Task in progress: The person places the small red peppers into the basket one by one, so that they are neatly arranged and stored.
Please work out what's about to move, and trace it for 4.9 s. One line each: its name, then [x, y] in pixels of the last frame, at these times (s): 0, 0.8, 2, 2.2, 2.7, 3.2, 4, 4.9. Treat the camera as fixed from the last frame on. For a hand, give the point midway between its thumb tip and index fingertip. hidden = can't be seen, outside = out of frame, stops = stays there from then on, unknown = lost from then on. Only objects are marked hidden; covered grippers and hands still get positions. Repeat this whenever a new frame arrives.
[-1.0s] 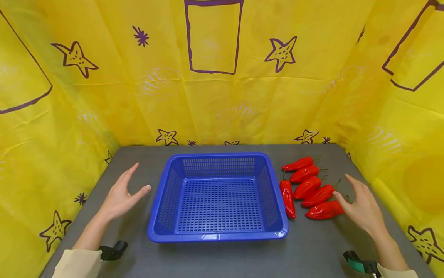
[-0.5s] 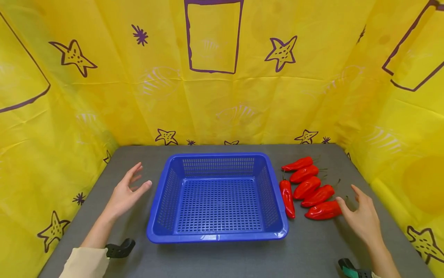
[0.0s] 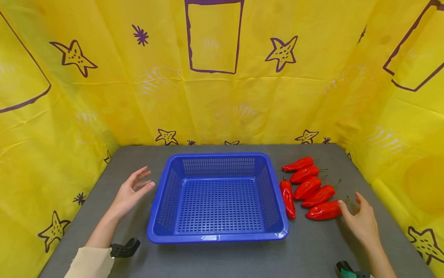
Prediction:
small red pepper: [325, 210] [325, 210] [325, 211] [326, 211] [326, 210] [327, 208] [330, 205] [324, 191]
left hand: [146, 176] [153, 180] [158, 184] stops
right hand: [351, 199] [348, 204] [341, 203] [339, 204] [340, 202] [340, 199] [340, 194] [331, 178]

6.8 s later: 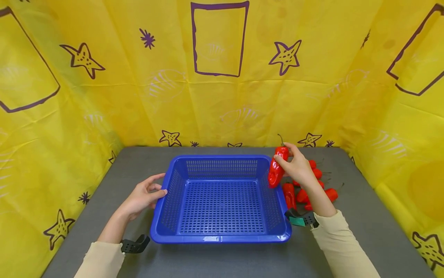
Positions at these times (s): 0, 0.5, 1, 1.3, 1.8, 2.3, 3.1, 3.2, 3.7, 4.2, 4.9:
small red pepper: [277, 166] [258, 170] [242, 173] [232, 176] [220, 181] [207, 186] [196, 196] [195, 197] [190, 202] [185, 205] [184, 207]
right hand: [278, 150] [257, 154] [239, 158] [229, 161] [215, 166] [201, 173] [190, 183] [189, 184] [185, 189] [182, 191] [180, 193]

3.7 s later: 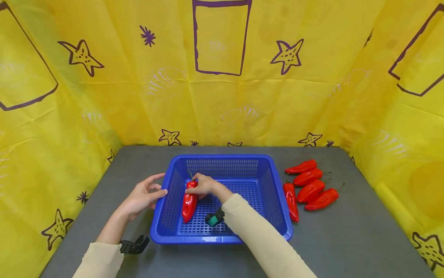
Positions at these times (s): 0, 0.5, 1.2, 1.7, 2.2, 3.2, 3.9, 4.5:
right hand: [186, 188] [183, 191] [180, 193] [182, 190] [185, 182] [196, 169] [217, 163] [243, 160]

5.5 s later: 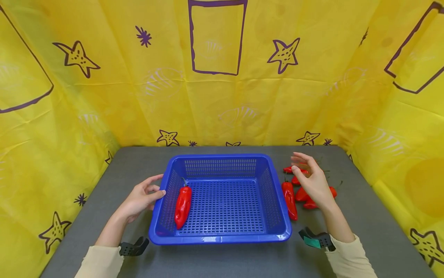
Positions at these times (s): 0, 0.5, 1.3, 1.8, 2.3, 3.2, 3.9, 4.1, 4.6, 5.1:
right hand: [292, 160] [309, 165] [322, 175] [335, 182] [338, 189] [332, 191] stops

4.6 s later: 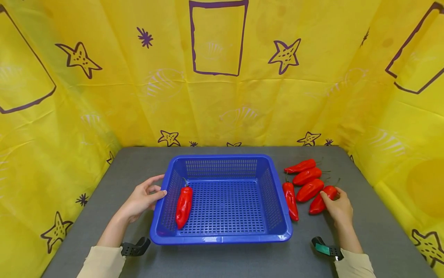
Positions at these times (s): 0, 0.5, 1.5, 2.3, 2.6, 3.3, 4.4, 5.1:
small red pepper: [323, 200] [323, 201] [321, 195] [306, 181] [301, 175] [292, 167] [265, 165] [245, 168]
right hand: [331, 191] [331, 192] [325, 184] [308, 166] [302, 160] [292, 152] [262, 149] [241, 153]

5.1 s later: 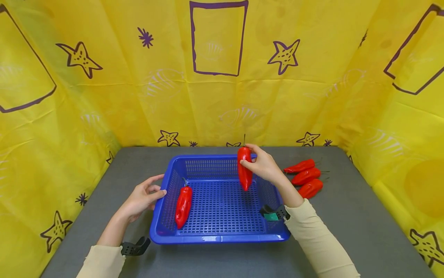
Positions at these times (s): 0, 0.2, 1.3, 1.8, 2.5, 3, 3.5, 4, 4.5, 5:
small red pepper: [245, 168] [240, 171] [220, 181] [215, 188] [210, 195] [206, 198] [203, 201] [200, 203] stops
right hand: [241, 153] [236, 156] [216, 167] [210, 174] [204, 184] [199, 186] [197, 189] [196, 191] [195, 193] [194, 195]

